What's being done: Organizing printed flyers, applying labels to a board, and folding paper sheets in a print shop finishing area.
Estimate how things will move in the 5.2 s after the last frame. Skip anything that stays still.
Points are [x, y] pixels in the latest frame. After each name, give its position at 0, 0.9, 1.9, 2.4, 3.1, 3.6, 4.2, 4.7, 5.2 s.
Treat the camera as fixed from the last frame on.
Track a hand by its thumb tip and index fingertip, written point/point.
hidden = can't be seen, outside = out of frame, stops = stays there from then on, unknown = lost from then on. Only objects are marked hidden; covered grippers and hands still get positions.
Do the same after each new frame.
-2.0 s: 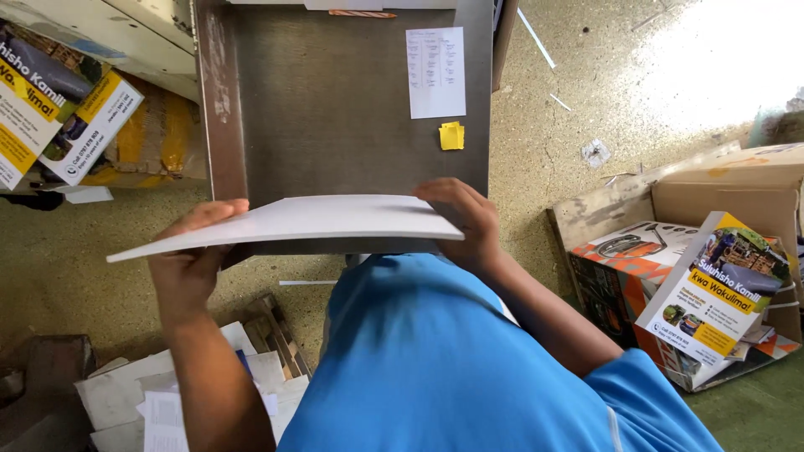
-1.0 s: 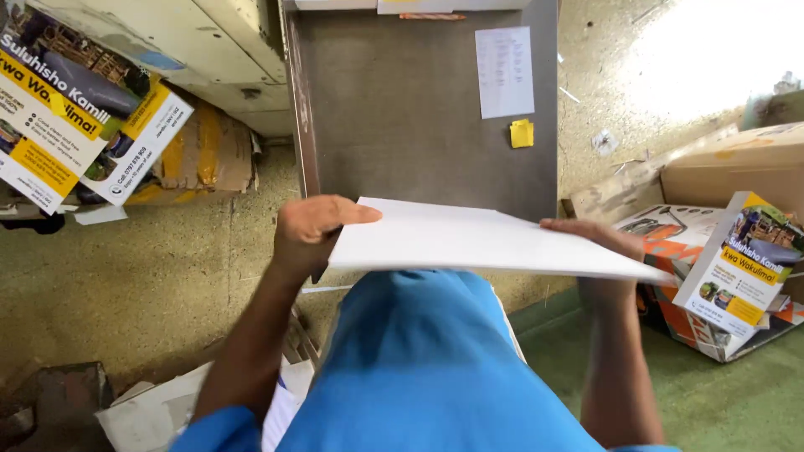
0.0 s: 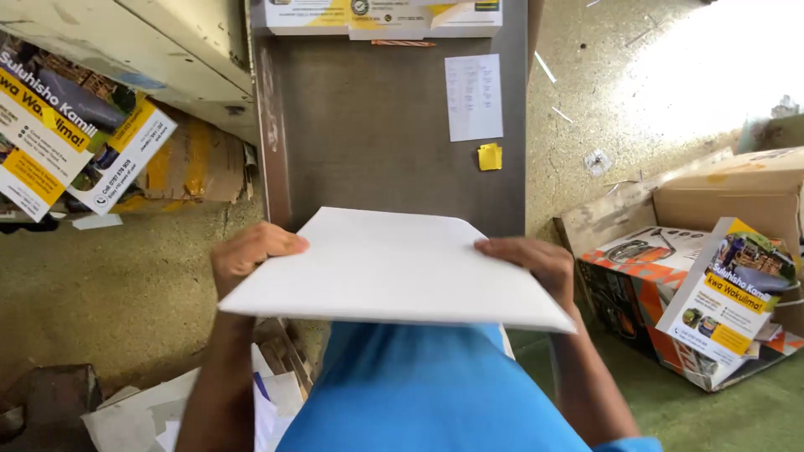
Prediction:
thin stack of yellow and white flyers: [396, 267] [497, 234] [509, 188] [514, 207] [514, 221] [519, 218] [507, 218] [508, 216] [516, 214]
left hand: [287, 278]/[301, 253] [427, 241]/[454, 230] [479, 223]/[483, 234] [478, 229]/[482, 242] [452, 238]/[481, 242] [465, 236]/[480, 245] [459, 232]/[478, 240] [455, 234]/[480, 240] [470, 237]/[481, 245]
right hand: [489, 271]/[482, 249] [509, 247]/[490, 225] [536, 245]/[534, 215] [578, 310]/[562, 276] [581, 333]/[556, 302] [597, 332]/[571, 273] [584, 333]/[549, 290] [586, 333]/[547, 294] [598, 336]/[550, 273]

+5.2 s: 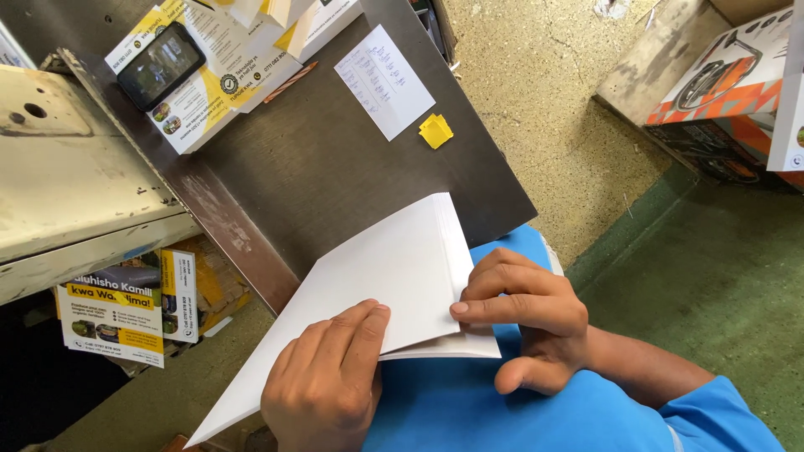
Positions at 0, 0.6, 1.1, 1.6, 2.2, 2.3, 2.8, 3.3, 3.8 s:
thin stack of yellow and white flyers: [367, 291] [355, 275] [357, 199] [328, 217] outside [206, 205] stops
thick stack of yellow and white flyers: [791, 119] [791, 119] [791, 119] [791, 119] [791, 119] [791, 119] [473, 111] [482, 104] [461, 171]
left hand: [354, 319]/[383, 309] [336, 302]/[354, 297] [357, 251]/[360, 230] [397, 305]/[389, 290] [237, 392]/[224, 388] [242, 377]/[242, 369] [468, 167]/[443, 151] [475, 156]/[449, 153] [444, 201]/[437, 198]
right hand: [506, 388]/[456, 311] [424, 227]/[410, 229] [406, 202]/[415, 189] [360, 221]/[383, 194] [383, 220]/[381, 216] [445, 186]/[443, 184] [560, 105]/[584, 74] [559, 92]/[584, 75] [537, 159]/[545, 146]

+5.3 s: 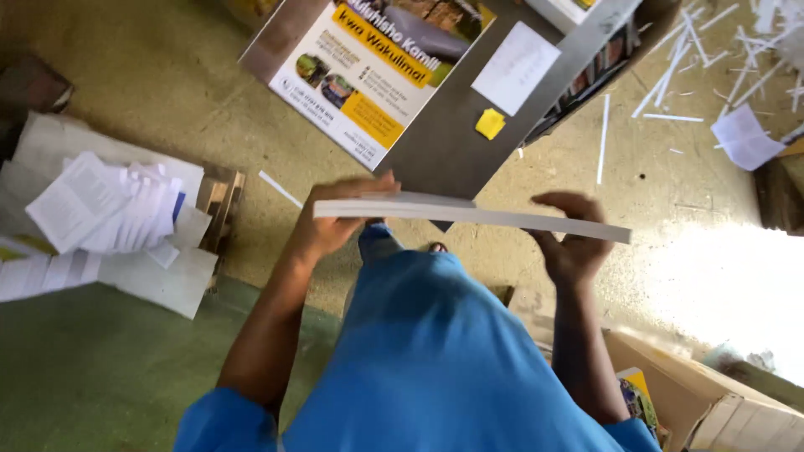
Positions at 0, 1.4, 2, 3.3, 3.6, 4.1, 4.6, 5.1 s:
thick stack of yellow and white flyers: [467, 213] [470, 213] [457, 204] outside outside outside outside outside
left hand: [392, 213]/[396, 176] [371, 210]/[359, 202] [324, 301]/[250, 152] [465, 232]/[491, 234] [460, 224]/[491, 230] [434, 239]/[481, 230] [439, 226]/[483, 227] [430, 228]/[477, 222]
right hand: [518, 222]/[554, 206] [563, 239]/[540, 221] [525, 215]/[528, 210] [605, 289]/[615, 257] [589, 305]/[603, 273] [608, 318]/[586, 296] [603, 319]/[584, 301] [599, 318]/[581, 297]

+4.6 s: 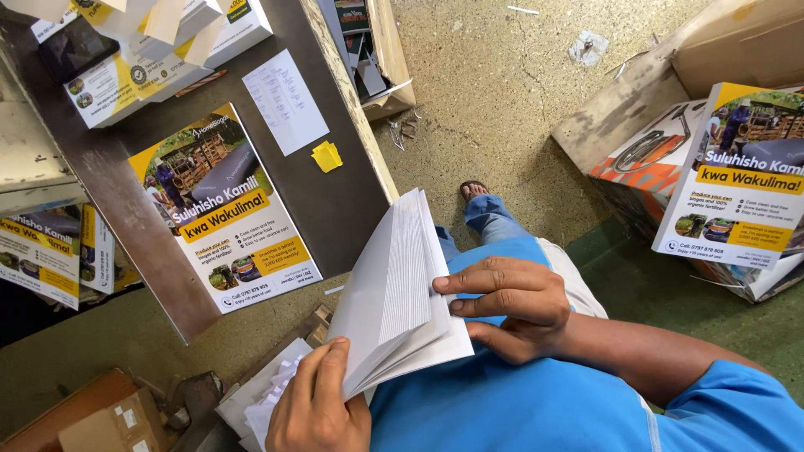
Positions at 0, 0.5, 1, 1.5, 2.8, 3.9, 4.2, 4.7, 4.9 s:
thick stack of yellow and white flyers: [392, 299] [390, 301] [388, 298] [387, 300] [385, 303] [376, 303] stops
left hand: [314, 390]/[343, 342] [316, 391]/[339, 341] [320, 393]/[336, 339] [311, 385]/[335, 339] [317, 384]/[333, 337] [324, 393]/[333, 340] [321, 387]/[333, 339] [317, 375]/[335, 343] [318, 373]/[337, 343]
right hand: [468, 331]/[455, 311] [465, 332]/[451, 311] [459, 331]/[449, 310] [456, 331]/[448, 310] [459, 340]/[448, 316] [477, 337]/[416, 280] [482, 337]/[426, 290] [481, 348]/[445, 323] [484, 355]/[446, 324]

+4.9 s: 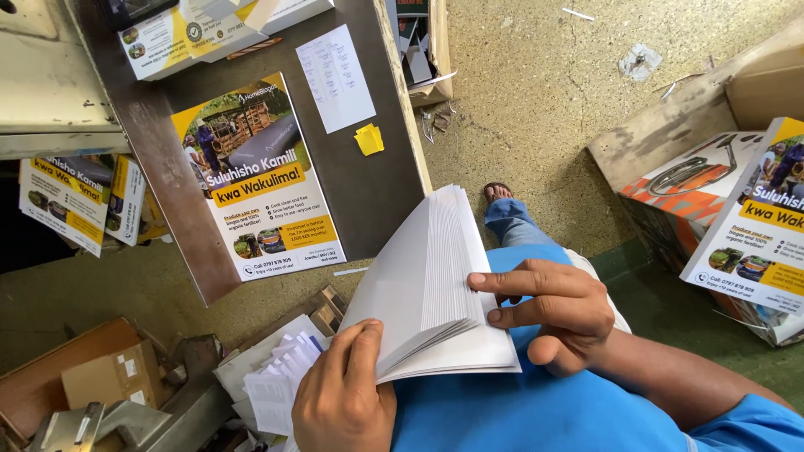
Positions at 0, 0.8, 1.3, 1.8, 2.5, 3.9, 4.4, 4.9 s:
left hand: [353, 351]/[375, 324] [352, 355]/[378, 325] [348, 357]/[377, 325] [347, 350]/[376, 325] [349, 353]/[377, 326] [340, 348]/[371, 323] [336, 355]/[367, 323] [341, 356]/[366, 323]
right hand: [541, 358]/[493, 321] [539, 347]/[472, 277] [537, 346]/[476, 293] [531, 350]/[480, 313] [539, 346]/[484, 293] [520, 351]/[464, 299] [517, 357]/[461, 297] [525, 345]/[448, 282]

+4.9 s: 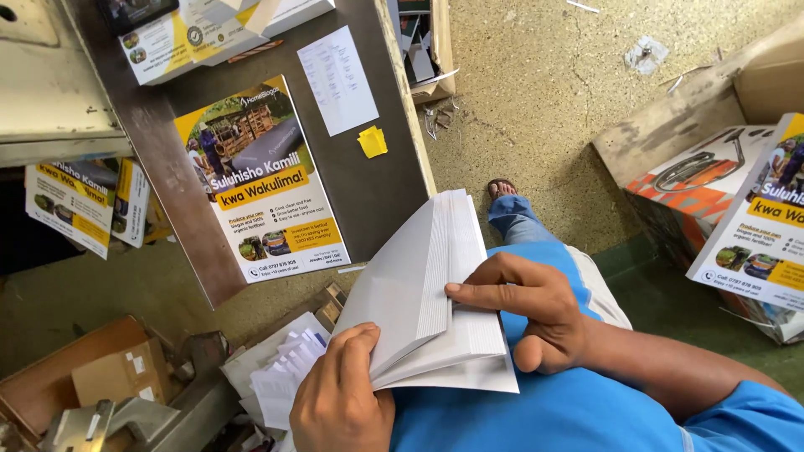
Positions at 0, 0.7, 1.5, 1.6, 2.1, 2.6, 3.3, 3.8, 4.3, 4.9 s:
thick stack of yellow and white flyers: [415, 296] [388, 309] [407, 305] [410, 303] [401, 306] [373, 319] [339, 319] [357, 308] stops
left hand: [347, 364]/[372, 331] [349, 347]/[372, 335] [344, 360]/[368, 332] [342, 365]/[368, 334] [347, 363]/[372, 331] [360, 342]/[369, 313] [360, 342]/[372, 335] [353, 335]/[369, 340] [367, 337]/[382, 347] [378, 332]/[380, 358]
right hand: [533, 358]/[454, 290] [520, 356]/[461, 304] [520, 366]/[457, 305] [521, 366]/[457, 304] [527, 399]/[454, 301] [482, 377]/[447, 312] [441, 345]/[424, 311] [445, 288]/[445, 263] [449, 324]/[426, 253] [447, 321]/[428, 277]

